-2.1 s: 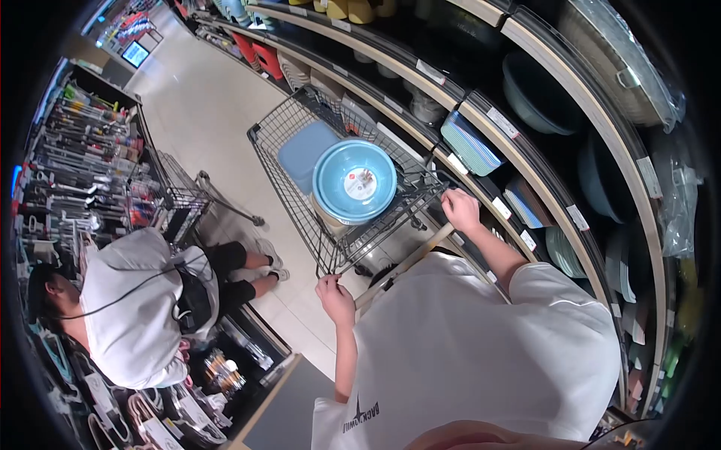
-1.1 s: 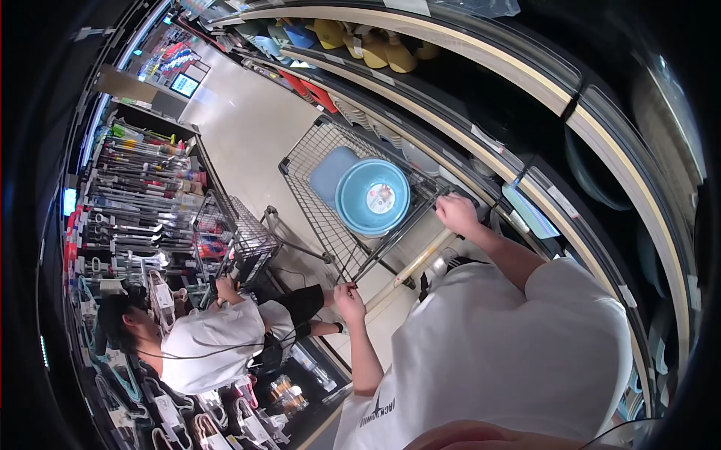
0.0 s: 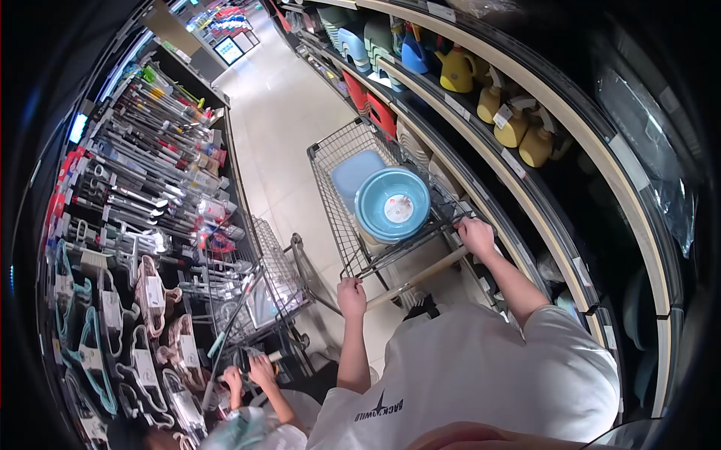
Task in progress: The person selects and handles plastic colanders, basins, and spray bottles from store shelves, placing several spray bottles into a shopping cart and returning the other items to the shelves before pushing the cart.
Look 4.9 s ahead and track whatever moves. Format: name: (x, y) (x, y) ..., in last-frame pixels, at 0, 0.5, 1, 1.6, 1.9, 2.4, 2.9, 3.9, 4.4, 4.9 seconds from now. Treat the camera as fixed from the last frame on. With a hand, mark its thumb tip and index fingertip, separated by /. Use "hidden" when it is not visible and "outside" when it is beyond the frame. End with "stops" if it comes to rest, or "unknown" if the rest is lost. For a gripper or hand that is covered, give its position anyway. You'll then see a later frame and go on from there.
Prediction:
wire shopping cart: (383, 205) (370, 189) (366, 180) (362, 177) (362, 177) (362, 177) (362, 177) (362, 177) (362, 177) (358, 184)
yellow spray bottle: (537, 143) (537, 143) (533, 146) (519, 150) (430, 168) (379, 182) (370, 174) (360, 168) (365, 171) (379, 183)
left hand: (357, 285)/(359, 283) (339, 261)/(344, 259) (358, 245)/(361, 240) (420, 179)/(420, 169) (404, 150)/(399, 138) (333, 166)/(362, 169) (329, 166)/(352, 166) (339, 159)/(317, 146) (341, 169)/(338, 167) (361, 220)/(361, 217)
right hand: (463, 227)/(464, 228) (458, 185)/(456, 184) (538, 121)/(552, 118) (519, 130)/(529, 123) (451, 116)/(453, 113) (390, 131)/(389, 130) (399, 147)/(388, 134) (406, 141)/(401, 132) (404, 156)/(400, 158) (390, 172)/(392, 178)

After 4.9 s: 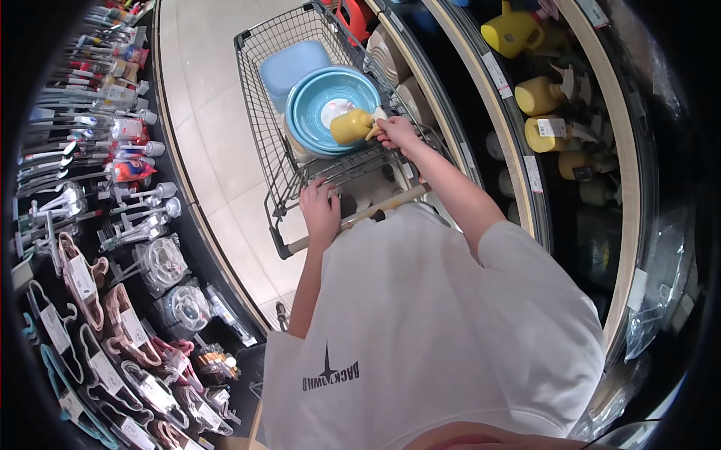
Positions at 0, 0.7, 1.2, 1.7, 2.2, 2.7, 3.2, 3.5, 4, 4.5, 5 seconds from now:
wire shopping cart: (324, 121) (330, 116) (333, 111) (330, 107) stops
yellow spray bottle: (354, 125) (340, 119) stops
yellow spray bottle with tag: (549, 133) (549, 133) (549, 133) (546, 127) (474, 146) (401, 168) (399, 166) (405, 172) (397, 163) (394, 164) (361, 165)
left hand: (334, 194)/(333, 187) (338, 194)/(339, 188) (341, 197)/(341, 190) (340, 195)/(339, 190) (371, 177)/(366, 161) (390, 183)/(376, 145) (393, 178)/(373, 145) (369, 158)/(388, 154) (396, 185)/(365, 140) (402, 200)/(362, 142) (329, 175)/(326, 154)
right hand: (377, 121)/(376, 127) (480, 116)/(478, 108) (573, 141)/(579, 137) (583, 161)/(579, 158) (546, 142)/(547, 133) (472, 145)/(472, 115) (455, 145)/(450, 128) (458, 150)/(452, 131) (483, 150)/(464, 120) (475, 155)/(463, 121) (420, 160)/(419, 147)

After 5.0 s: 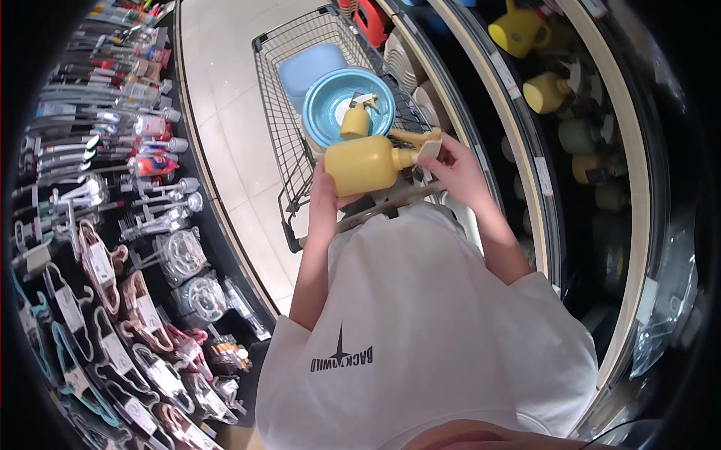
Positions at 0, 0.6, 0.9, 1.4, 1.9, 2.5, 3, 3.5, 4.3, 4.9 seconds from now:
wire shopping cart: (336, 115) (325, 123) (315, 123) (318, 107) (322, 97) (324, 88) (333, 76) (332, 66) (301, 59) (286, 40)
yellow spray bottle with tag: (365, 164) (329, 112) (329, 113) (324, 78) stops
left hand: (333, 173)/(332, 153) (312, 211)/(311, 206) (306, 209)/(306, 206) (307, 203)/(307, 197) (327, 188)/(328, 182) (340, 184)/(339, 173) (346, 160)/(342, 151) (350, 143)/(344, 136) (323, 114)/(321, 108) (300, 88)/(296, 84)
right hand: (420, 159)/(420, 147) (350, 100)/(355, 102) (341, 96)/(347, 95) (374, 123)/(373, 113) (412, 158)/(412, 153) (408, 142)/(409, 141) (411, 118)/(415, 119) (410, 101)/(412, 101) (381, 72)/(379, 73) (354, 48)/(353, 49)

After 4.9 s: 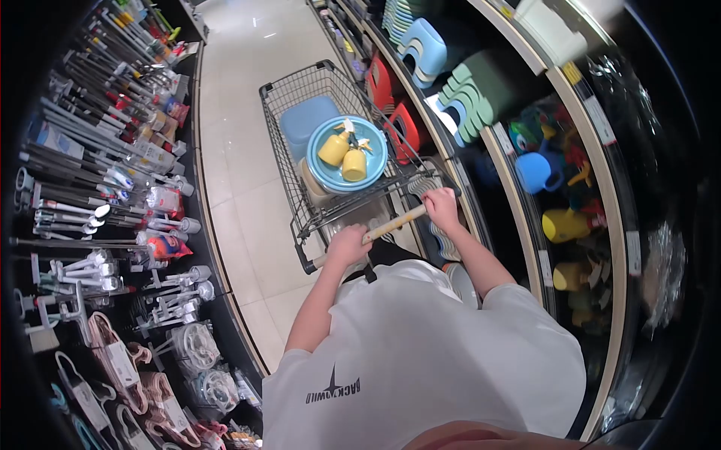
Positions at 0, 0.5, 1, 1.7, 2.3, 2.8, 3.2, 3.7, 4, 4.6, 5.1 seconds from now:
wire shopping cart: (338, 157) (327, 130) (319, 99) (300, 66) (299, 41) (300, 23) (299, 18) (299, 19) (294, 20) (283, 18) (285, 12)
left hand: (370, 243)/(364, 236) (363, 210)/(350, 206) (345, 167)/(333, 166) (322, 118)/(315, 119) (308, 87)/(295, 92) (304, 63)/(291, 69) (308, 52)/(295, 59) (312, 50)/(301, 56) (308, 48)/(297, 53) (293, 44)/(283, 50) (288, 35)/(278, 40)
right hand: (427, 200)/(425, 200) (414, 171)/(410, 171) (394, 133)/(390, 131) (370, 91)/(368, 90) (376, 104)/(374, 102) (378, 68)/(377, 74) (384, 85)/(387, 89) (384, 93)/(387, 99) (369, 87)/(370, 95) (355, 66)/(357, 74) (354, 49)/(354, 44)

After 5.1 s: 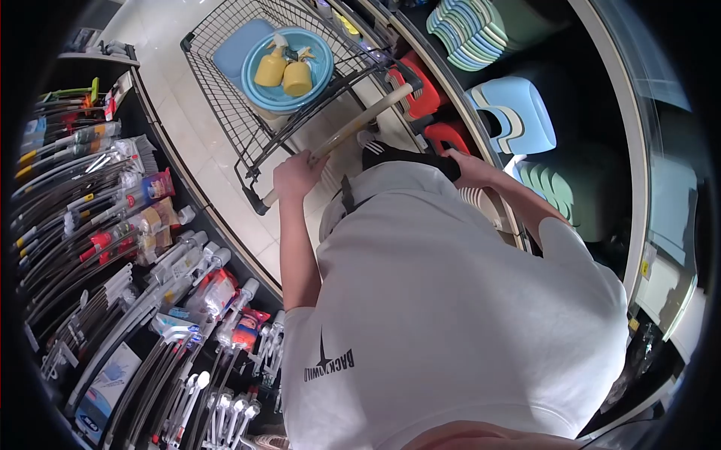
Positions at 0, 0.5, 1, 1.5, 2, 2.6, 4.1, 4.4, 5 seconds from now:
wire shopping cart: (282, 84) (253, 63) (248, 53) (246, 44) (228, 44) (203, 46) (223, 40) (228, 44) (257, 46)
left hand: (327, 159)/(308, 167) (302, 133)/(285, 141) (292, 126)/(274, 136) (288, 120)/(271, 131) (282, 110)/(266, 121) (255, 105)/(243, 115) (249, 100)/(245, 95) (253, 102)/(243, 97) (260, 110)/(258, 112)
right hand: (451, 187)/(444, 157) (463, 159)/(452, 122) (464, 142)/(454, 106) (433, 120)/(430, 103) (369, 105)/(380, 107) (365, 101)/(372, 103) (308, 57)/(313, 57) (309, 60)/(315, 61) (340, 87)/(343, 87)

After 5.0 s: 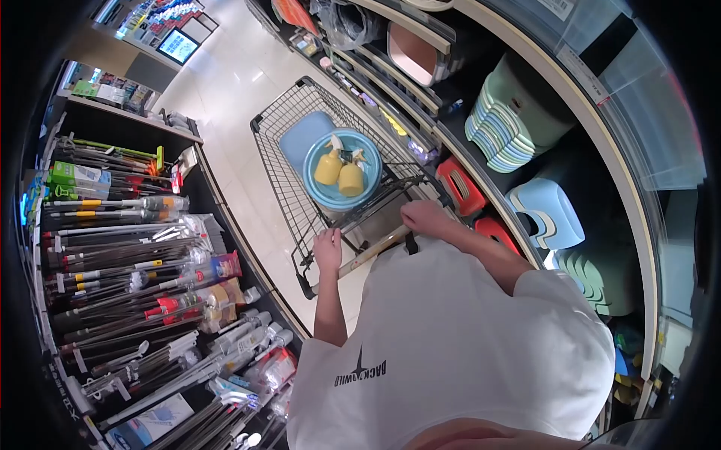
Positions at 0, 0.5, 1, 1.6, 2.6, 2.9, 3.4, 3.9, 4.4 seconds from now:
wire shopping cart: (332, 174) (364, 188) (382, 196) (379, 188) (331, 164) (320, 159) (315, 164) (327, 176) (358, 202)
left hand: (339, 231)/(336, 231) (364, 249)/(360, 250) (380, 257)/(375, 258) (375, 250)/(371, 250) (340, 220)/(338, 221) (338, 219)/(330, 214) (337, 225)/(326, 214) (344, 239)/(332, 228) (386, 294)/(374, 284)
right hand: (406, 217)/(408, 216) (436, 230)/(439, 229) (451, 240)/(454, 238) (446, 232)/(451, 229) (408, 198)/(412, 198) (400, 188)/(405, 189) (400, 190)/(404, 190) (410, 205)/(414, 205) (437, 254)/(436, 243)

